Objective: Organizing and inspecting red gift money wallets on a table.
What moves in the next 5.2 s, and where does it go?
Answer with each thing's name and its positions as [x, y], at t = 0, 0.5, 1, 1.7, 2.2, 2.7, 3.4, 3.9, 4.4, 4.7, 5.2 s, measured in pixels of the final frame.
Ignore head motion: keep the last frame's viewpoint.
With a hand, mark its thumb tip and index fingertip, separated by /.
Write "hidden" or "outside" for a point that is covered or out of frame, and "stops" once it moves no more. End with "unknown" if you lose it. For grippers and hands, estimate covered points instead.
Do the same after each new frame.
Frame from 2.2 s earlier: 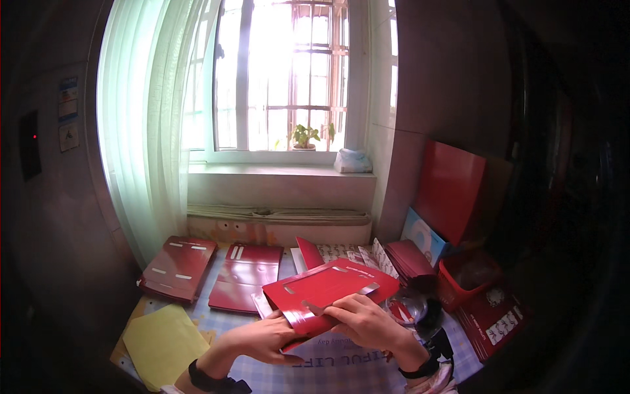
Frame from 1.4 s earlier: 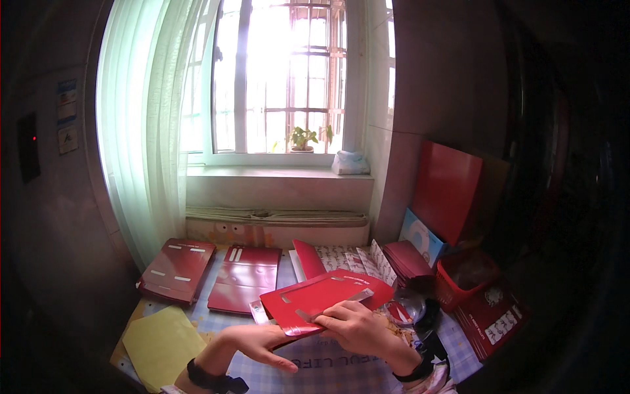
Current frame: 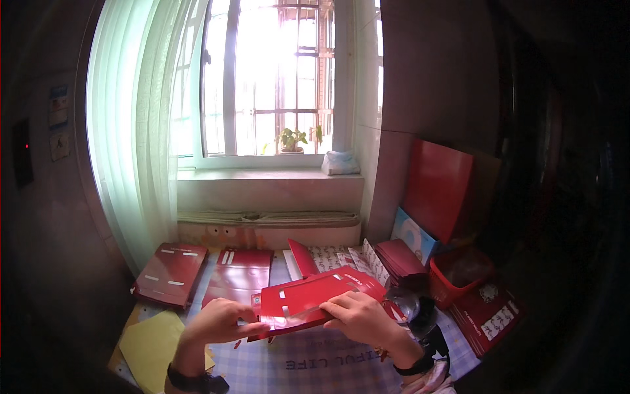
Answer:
red money wallet pack in clear sleeve: [313, 298] [308, 305] [302, 308] [297, 309] [296, 308] [295, 309] [297, 308] [300, 308] [300, 304] [299, 274] [312, 269]
left hand: [269, 336]/[264, 322] [307, 340]/[297, 322] [305, 343]/[298, 329] [299, 344]/[292, 329] [298, 342]/[291, 329] [295, 342]/[288, 330] [299, 339]/[290, 326] [287, 338]/[279, 324] [280, 326]/[275, 315] [241, 303]/[252, 297] [238, 294]/[256, 290]
right hand: [325, 326]/[323, 308] [309, 338]/[310, 321] [306, 341]/[307, 326] [320, 340]/[319, 321] [325, 336]/[325, 322] [322, 336]/[322, 323] [316, 331]/[315, 321] [326, 323]/[325, 312] [329, 315]/[329, 297] [361, 282]/[390, 247] [371, 276]/[370, 259]

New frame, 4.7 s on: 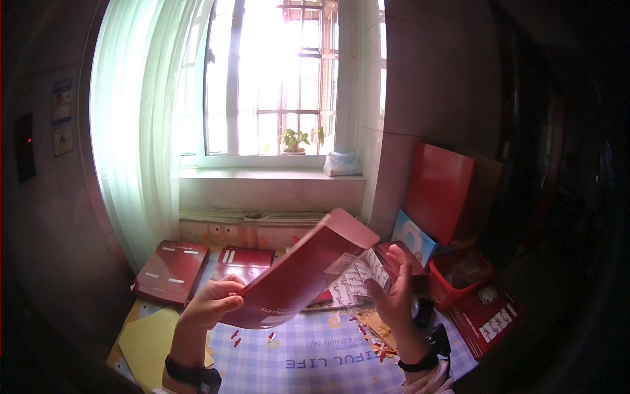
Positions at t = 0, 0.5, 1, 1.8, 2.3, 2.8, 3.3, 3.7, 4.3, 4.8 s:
red money wallet pack in clear sleeve: [300, 273] [313, 268] [308, 303] [296, 322] [297, 332] [298, 327] [294, 322] [301, 326] [298, 318] [299, 328]
left hand: [242, 301]/[253, 295] [239, 292]/[256, 289] [276, 313]/[270, 297] [296, 331]/[296, 320] [308, 347]/[309, 339] [311, 350]/[312, 340] [315, 360]/[307, 343] [305, 355]/[307, 343] [295, 338]/[290, 326] [306, 348]/[305, 343]
right hand: [361, 282]/[391, 248] [372, 276]/[370, 260] [352, 305]/[346, 297] [318, 330]/[320, 312] [318, 339]/[325, 319] [326, 336]/[323, 328] [326, 339]/[321, 331] [321, 342]/[315, 337] [324, 333]/[325, 324] [322, 341]/[317, 328]

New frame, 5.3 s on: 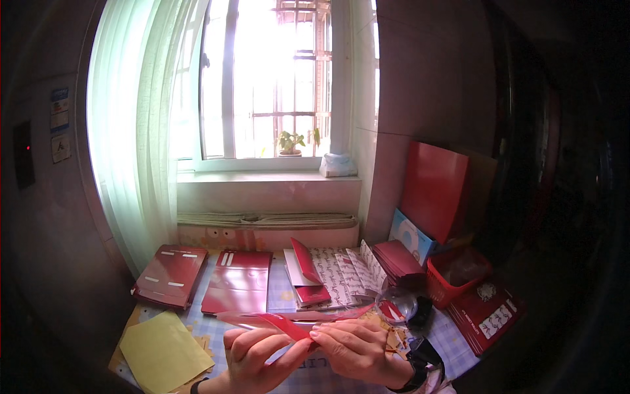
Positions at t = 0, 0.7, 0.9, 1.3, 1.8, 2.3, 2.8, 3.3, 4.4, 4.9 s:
red money wallet pack in clear sleeve: [295, 324] [290, 327] [286, 328] [291, 314] [290, 332] [290, 333] [283, 328] [278, 326] [270, 303] [297, 297]
left hand: [305, 348]/[304, 344] [277, 337]/[274, 336] [272, 335]/[264, 334] [274, 330]/[265, 318] [294, 345]/[292, 337] [304, 353]/[303, 354] [281, 349]/[282, 349] [274, 352]/[283, 341] [255, 332]/[255, 328] [279, 335]/[274, 328]
right hand: [320, 343]/[315, 334] [304, 340]/[304, 328] [303, 340]/[296, 329] [326, 320]/[325, 307] [313, 342]/[314, 326] [323, 343]/[314, 338] [312, 341]/[314, 326] [314, 342]/[309, 333] [344, 320]/[337, 310] [351, 313]/[342, 304]

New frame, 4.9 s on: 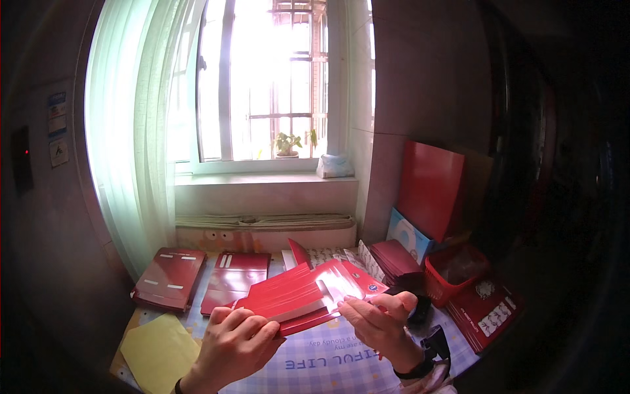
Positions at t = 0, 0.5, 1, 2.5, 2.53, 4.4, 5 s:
red money wallet pack in clear sleeve: [295, 297] [301, 304] [306, 278] [297, 303] [296, 301] [296, 311] [297, 313]
left hand: [279, 336]/[273, 329] [283, 329]/[283, 317] [241, 290]/[252, 285] [318, 347]/[293, 292] [317, 347]/[293, 292] [224, 291]/[227, 271] [232, 295]/[227, 276]
right hand: [349, 313]/[341, 304] [348, 317]/[334, 311] [340, 297]/[368, 264] [309, 334]/[313, 317] [302, 341]/[304, 322] [348, 287]/[357, 264] [354, 288]/[353, 274]

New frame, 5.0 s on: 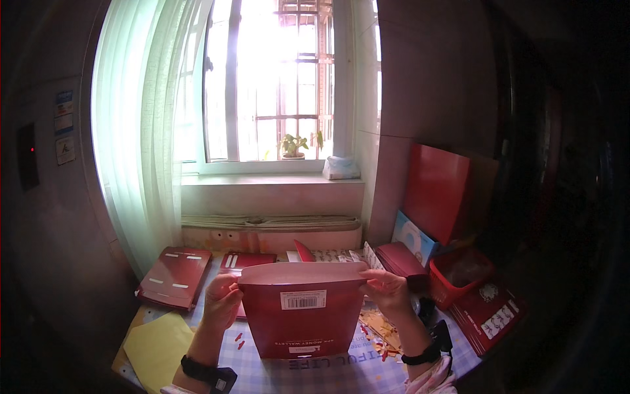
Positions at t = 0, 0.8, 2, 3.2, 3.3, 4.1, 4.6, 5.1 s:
red money wallet pack in clear sleeve: [302, 313] [301, 317] [302, 325] [300, 320] [301, 323] [309, 381] [307, 390] [307, 390]
left hand: [238, 295]/[234, 276] [232, 297]/[244, 280] [246, 294]/[258, 287] [250, 291]/[234, 279] [251, 291]/[236, 282] [268, 349]/[262, 351] [267, 367]/[269, 354] [272, 366]/[268, 359]
right hand: [359, 290]/[359, 275] [359, 288]/[357, 273] [358, 292]/[355, 276] [358, 290]/[355, 272] [358, 290]/[354, 274] [341, 342]/[337, 341] [340, 355]/[334, 343] [330, 360]/[325, 348]

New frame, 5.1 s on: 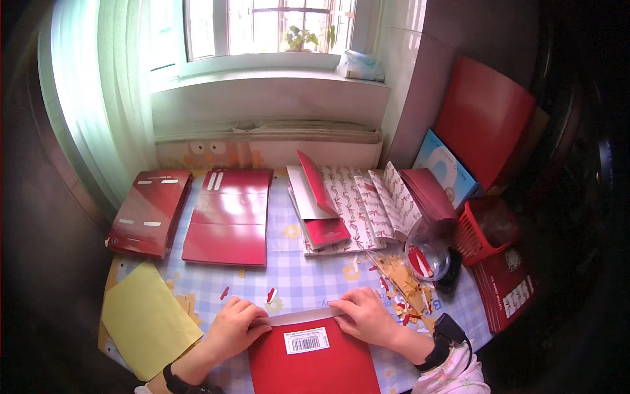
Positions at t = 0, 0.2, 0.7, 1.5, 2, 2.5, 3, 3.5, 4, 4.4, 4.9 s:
left hand: [268, 328]/[263, 319] [267, 330]/[262, 325] [270, 338]/[279, 330] [280, 347]/[282, 329] [272, 323]/[270, 318] [280, 322]/[271, 320] [274, 327]/[276, 325] [281, 339]/[288, 324] [277, 346]/[265, 324] [270, 347]/[249, 325] [262, 335]/[241, 324]
right hand: [338, 319]/[333, 305] [337, 319]/[334, 312] [338, 329]/[318, 319] [328, 336]/[317, 321] [335, 320]/[323, 309] [325, 317]/[320, 311] [325, 323]/[318, 316] [317, 338]/[303, 320] [322, 335]/[326, 311] [337, 327]/[345, 302] [336, 317]/[335, 309]

